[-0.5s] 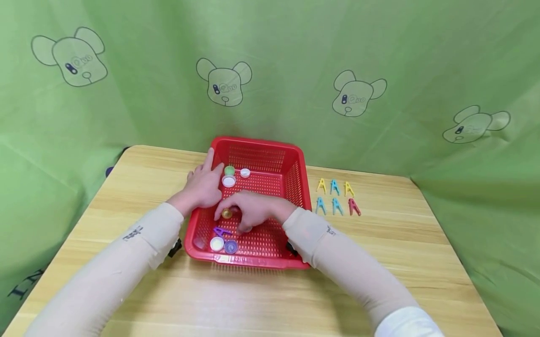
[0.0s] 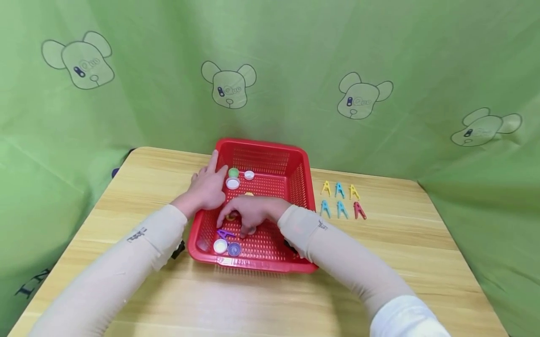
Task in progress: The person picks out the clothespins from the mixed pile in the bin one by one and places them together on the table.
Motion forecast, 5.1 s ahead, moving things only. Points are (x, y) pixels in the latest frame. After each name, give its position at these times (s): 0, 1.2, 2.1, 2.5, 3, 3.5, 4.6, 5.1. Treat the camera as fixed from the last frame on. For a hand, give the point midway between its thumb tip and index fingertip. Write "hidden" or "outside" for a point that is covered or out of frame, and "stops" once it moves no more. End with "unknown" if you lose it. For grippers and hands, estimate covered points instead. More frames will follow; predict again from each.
purple clothespin: (224, 234) (224, 231) (249, 209) (268, 202) (293, 200) (318, 206) (345, 226) (349, 233)
right hand: (242, 231) (241, 230) (264, 210) (281, 202) (307, 202) (332, 207) (359, 229) (362, 235)

